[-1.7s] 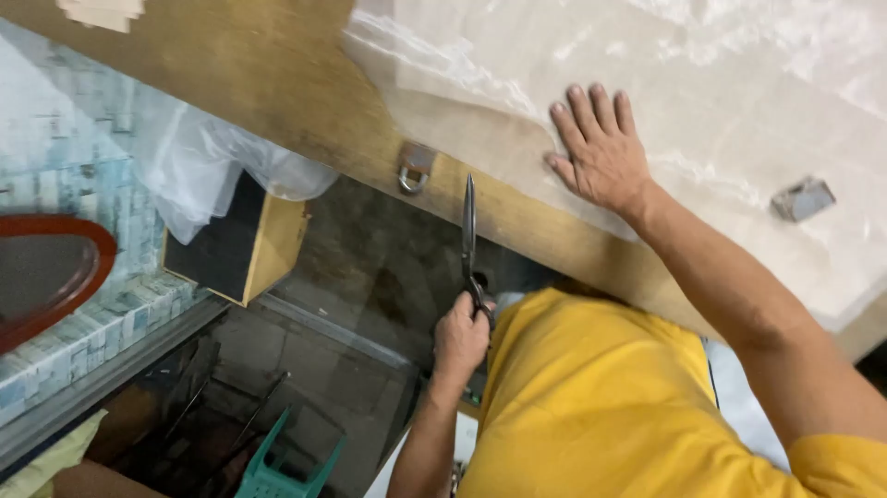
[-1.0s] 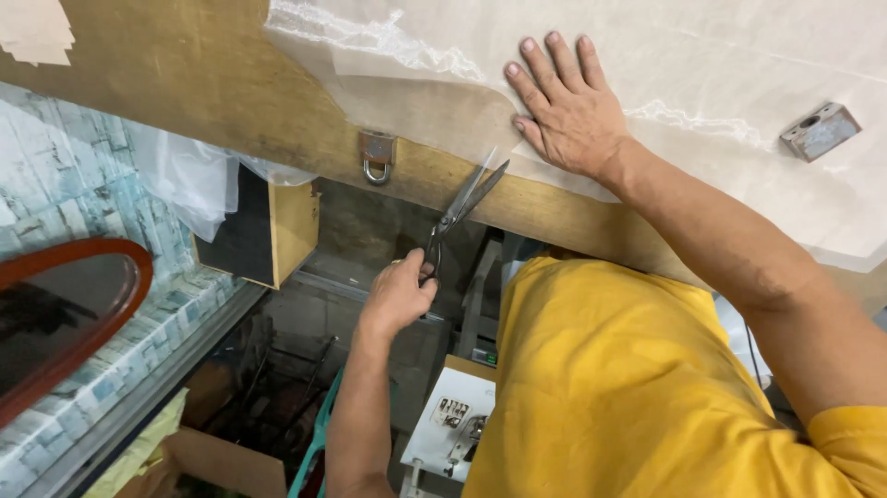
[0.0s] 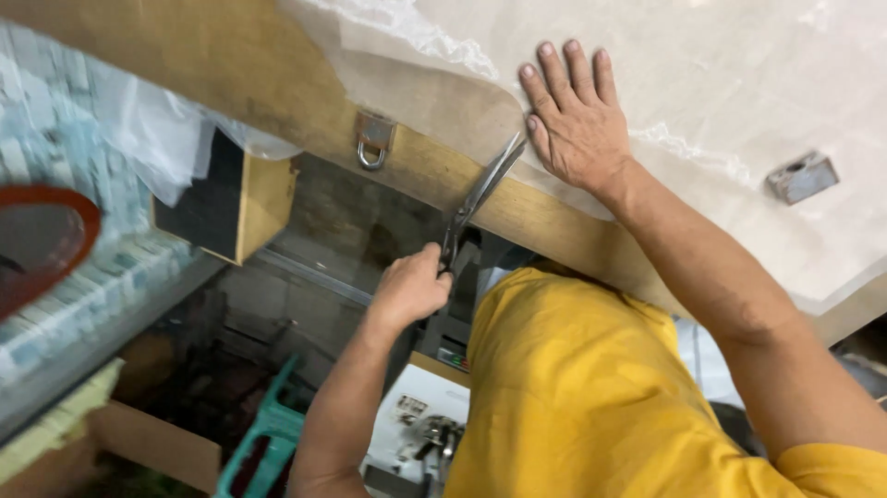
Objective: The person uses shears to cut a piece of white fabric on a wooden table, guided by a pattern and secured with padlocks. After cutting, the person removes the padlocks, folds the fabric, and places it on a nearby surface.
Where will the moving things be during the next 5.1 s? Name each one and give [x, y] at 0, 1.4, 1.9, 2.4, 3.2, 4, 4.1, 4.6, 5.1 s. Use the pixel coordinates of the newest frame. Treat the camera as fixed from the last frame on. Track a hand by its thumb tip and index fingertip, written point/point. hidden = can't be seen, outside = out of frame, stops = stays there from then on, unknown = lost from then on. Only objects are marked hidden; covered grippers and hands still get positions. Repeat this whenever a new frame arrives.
black-handled metal shears: [462, 219] [539, 200] [558, 180] [570, 152] [572, 143] [562, 131] [563, 131] [554, 112] [537, 101]
left hand: [444, 275]/[434, 270] [566, 262]/[575, 249] [604, 233]/[609, 217] [632, 194]/[634, 181] [636, 180]/[639, 172] [629, 161]/[634, 149] [630, 157]/[633, 146] [624, 129]/[629, 118] [612, 116]/[612, 105]
right hand: [527, 118]/[524, 65] [466, 64]/[437, 24] [467, 65]/[439, 21] [471, 60]/[440, 21] [404, 40]/[360, 16] [395, 42]/[362, 18] stops

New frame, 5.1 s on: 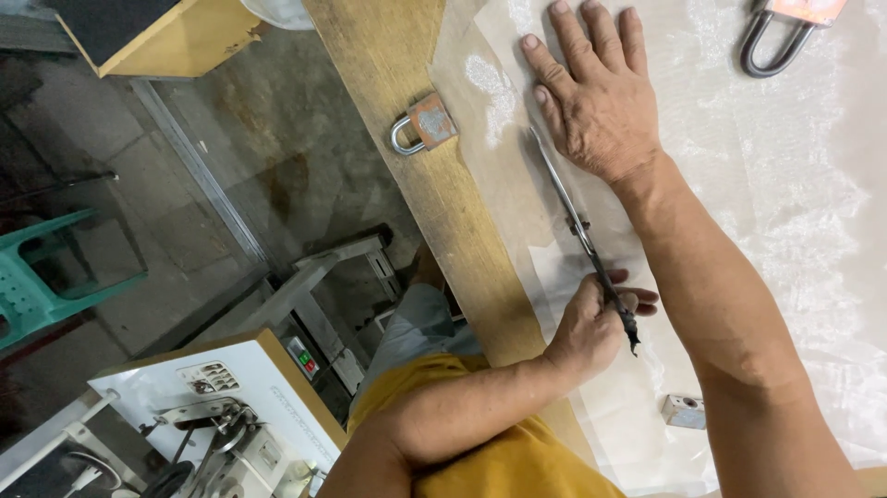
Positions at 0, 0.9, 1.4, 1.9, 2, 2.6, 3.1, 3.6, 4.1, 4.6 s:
black-handled metal shears: [578, 227] [568, 202] [559, 186] [542, 165] [540, 159] [522, 141] [499, 117] [399, 114] [365, 70] [402, 81]
left hand: [626, 293]/[629, 282] [626, 268]/[622, 254] [611, 254]/[613, 243] [598, 229]/[600, 218] [593, 226]/[594, 215] [572, 206]/[581, 192] [549, 185]/[552, 176] [384, 194]/[401, 193] [301, 132]/[293, 131] [359, 142]/[378, 141]
right hand: [532, 89]/[525, 38] [530, 87]/[526, 37] [529, 88]/[525, 36] [532, 87]/[526, 39] [530, 87]/[525, 36] [529, 86]/[523, 36] [532, 92]/[525, 34] [526, 81]/[525, 29] [526, 87]/[529, 20] [526, 87]/[533, 22]

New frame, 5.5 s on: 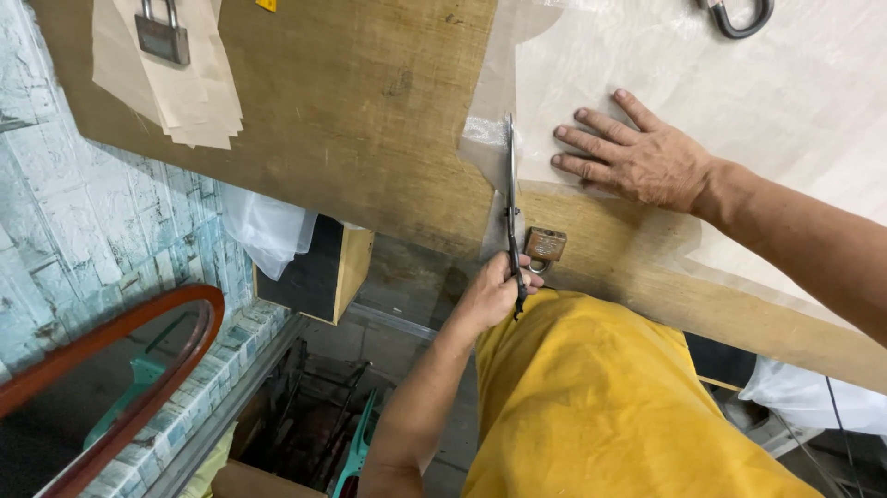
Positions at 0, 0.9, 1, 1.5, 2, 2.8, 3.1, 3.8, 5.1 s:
black-handled metal shears: [511, 213] [512, 176] [511, 169] [511, 142] [444, 135] [428, 48] [420, 61] [456, 66] [505, 80]
left hand: [526, 274]/[531, 264] [531, 245]/[533, 233] [530, 239]/[531, 226] [528, 215]/[530, 202] [429, 206]/[437, 195] [369, 97]/[361, 102] [363, 108]/[356, 114] [405, 124]/[403, 127] [482, 148]/[476, 158]
right hand: [588, 187]/[552, 159] [586, 184]/[558, 156] [586, 186]/[556, 157] [589, 184]/[562, 154] [578, 113]/[578, 46] [580, 89]/[588, 10] [579, 89]/[588, 11] [581, 89]/[590, 10] outside

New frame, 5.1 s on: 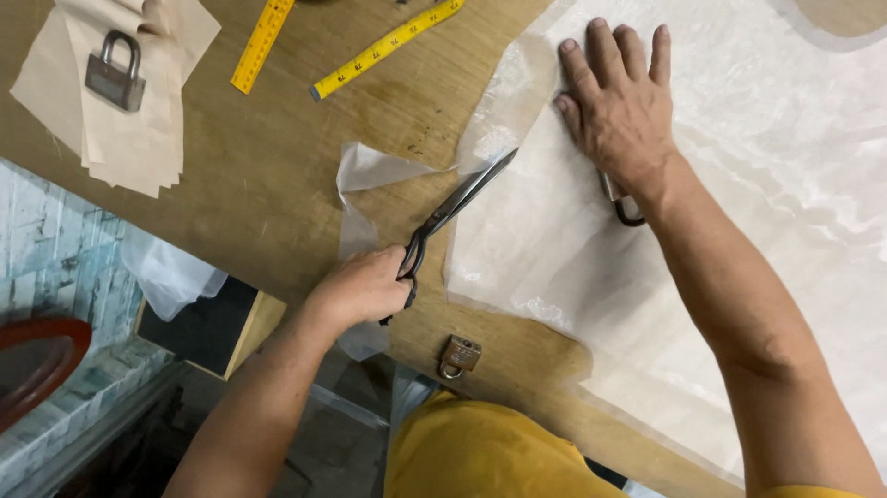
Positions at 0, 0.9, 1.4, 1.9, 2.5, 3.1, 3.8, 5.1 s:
black-handled metal shears: [435, 224] [444, 224] [463, 211] [480, 197] [511, 180] [543, 173] [565, 159] [532, 141]
left hand: [404, 278]/[399, 281] [419, 284]/[416, 282] [439, 277]/[433, 283] [470, 274]/[461, 271] [504, 252]/[508, 251] [562, 247]/[559, 241] [603, 228]/[599, 217] [587, 196]/[595, 182]
right hand: [555, 98]/[566, 41] [549, 97]/[559, 42] [552, 98]/[564, 44] [562, 92]/[565, 41] [565, 88]/[567, 38] [567, 89]/[563, 41] [572, 89]/[564, 39] [566, 69]/[560, 35]

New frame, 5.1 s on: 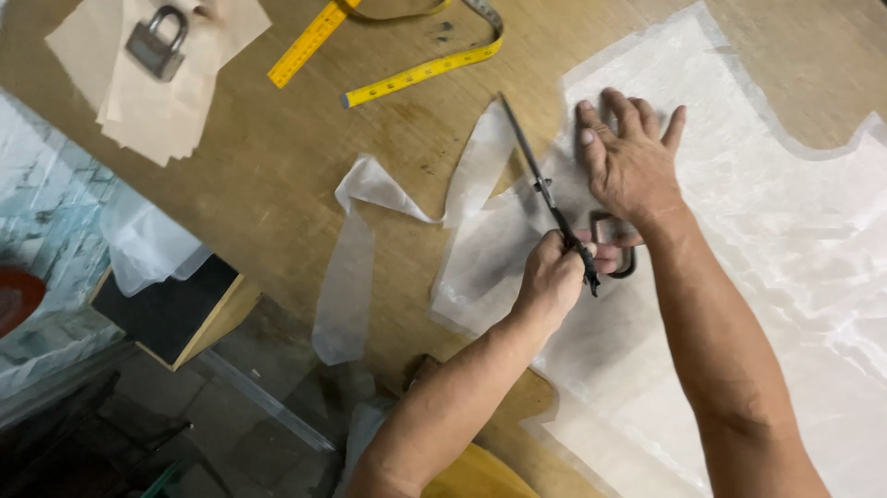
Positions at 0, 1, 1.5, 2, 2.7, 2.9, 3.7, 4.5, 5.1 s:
black-handled metal shears: [542, 187] [261, 419] [252, 399] [315, 391] [320, 337] [329, 295] [341, 234] [355, 270] [355, 270]
sheer white fabric strip: [363, 187] [296, 346] [351, 451] hidden hidden hidden hidden hidden hidden
left hand: [584, 246]/[593, 235] [297, 474]/[301, 440] [253, 459]/[263, 436] [318, 448]/[326, 431] [320, 395]/[324, 376] [311, 357]/[315, 346] [328, 288]/[313, 277] [414, 405]/[420, 378] [441, 406]/[435, 366]
right hand: [584, 130]/[581, 101] [308, 357]/[289, 330] [360, 458]/[378, 458] [428, 491]/[440, 484] [498, 411]/[536, 378] [490, 395]/[528, 363] [475, 391]/[511, 356] [454, 483]/[460, 483] outside

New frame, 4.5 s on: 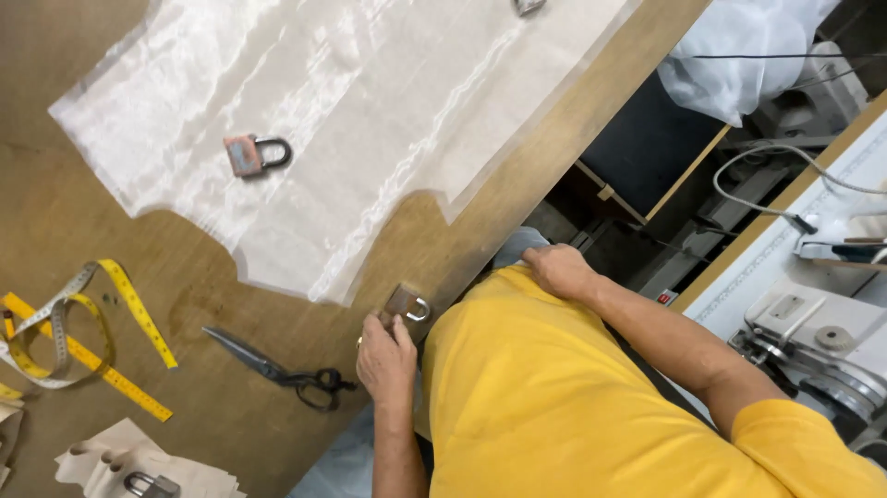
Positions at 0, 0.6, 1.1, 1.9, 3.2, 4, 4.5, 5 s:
left hand: [398, 321]/[378, 314] [411, 295]/[370, 301] [404, 291]/[364, 306] [514, 191]/[510, 198] [534, 144]/[551, 158] outside outside outside
right hand: [528, 269]/[531, 263] [640, 176]/[645, 165] [616, 170]/[616, 164] [623, 85]/[627, 92] outside outside outside outside

